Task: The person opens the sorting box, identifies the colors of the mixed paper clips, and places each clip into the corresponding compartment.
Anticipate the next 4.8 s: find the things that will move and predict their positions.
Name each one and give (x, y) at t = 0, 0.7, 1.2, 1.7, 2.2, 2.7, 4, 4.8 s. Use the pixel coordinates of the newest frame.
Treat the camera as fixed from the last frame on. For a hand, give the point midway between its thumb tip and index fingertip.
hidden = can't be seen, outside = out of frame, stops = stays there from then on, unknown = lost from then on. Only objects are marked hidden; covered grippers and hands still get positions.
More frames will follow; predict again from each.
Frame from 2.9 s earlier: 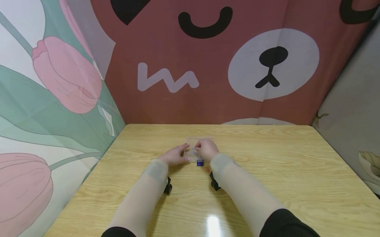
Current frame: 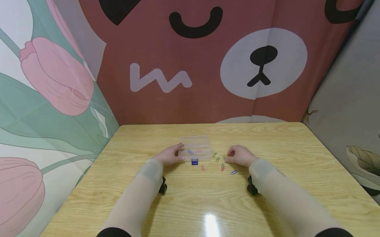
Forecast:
green paper clip: (224, 159) (227, 157) (224, 150) (219, 147) (211, 145) (204, 145) (196, 147) (204, 147)
right hand: (228, 159) (232, 156) (227, 150) (223, 147) (215, 145) (208, 145) (199, 147) (207, 146)

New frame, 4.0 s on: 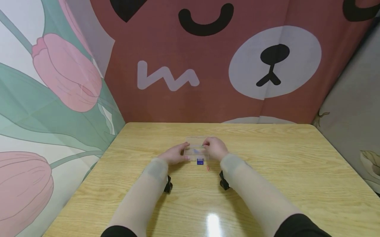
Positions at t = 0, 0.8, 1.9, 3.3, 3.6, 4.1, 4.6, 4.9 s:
green paper clip: (202, 147) (211, 147) (213, 150) stops
blue paper clip: (240, 174) (240, 174) (240, 174) (239, 174) (239, 174) (236, 165) (232, 156) (228, 151)
right hand: (205, 147) (213, 146) (225, 146) (242, 173) (242, 174) (239, 164) (235, 156) (231, 151)

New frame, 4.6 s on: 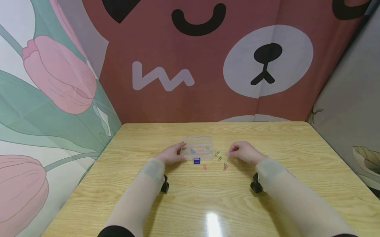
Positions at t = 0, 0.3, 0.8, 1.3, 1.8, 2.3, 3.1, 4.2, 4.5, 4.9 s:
blue paper clip: (227, 155) (224, 150) (217, 147) (213, 145) (205, 144) (196, 145) (192, 148) stops
right hand: (230, 154) (226, 150) (220, 146) (216, 146) (208, 146) (199, 146) (193, 146) (209, 143) (220, 145) (227, 152)

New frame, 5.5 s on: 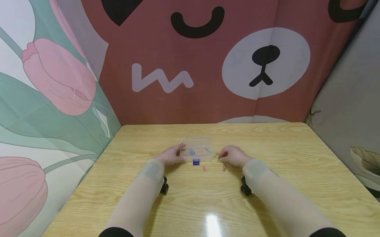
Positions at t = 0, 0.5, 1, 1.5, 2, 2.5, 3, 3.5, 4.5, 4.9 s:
green paper clip: (219, 159) (218, 159) (220, 156) (220, 152) (216, 148) (211, 146) (207, 146) (207, 147) stops
right hand: (221, 159) (223, 161) (224, 158) (224, 151) (220, 148) (215, 146) (211, 147) (209, 148) (209, 146) (212, 146)

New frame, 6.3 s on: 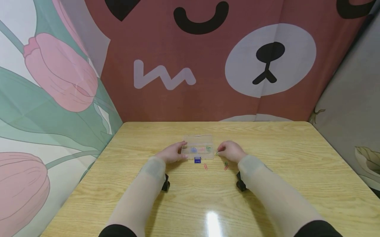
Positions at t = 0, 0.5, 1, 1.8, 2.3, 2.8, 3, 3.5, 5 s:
green paper clip: (218, 153) (217, 154) (222, 152) (224, 147) (223, 146) (221, 145) (219, 145) (217, 144) (208, 146)
right hand: (220, 153) (221, 155) (226, 153) (228, 148) (226, 147) (224, 146) (223, 146) (220, 146) (211, 146)

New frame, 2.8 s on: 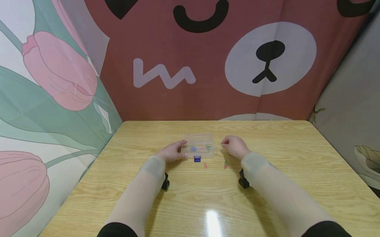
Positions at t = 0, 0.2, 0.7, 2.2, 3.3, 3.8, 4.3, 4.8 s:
green paper clip: (220, 144) (219, 144) (216, 143) (208, 145) stops
right hand: (224, 145) (223, 145) (220, 145) (211, 145) (211, 146) (218, 148) (221, 158) (207, 167)

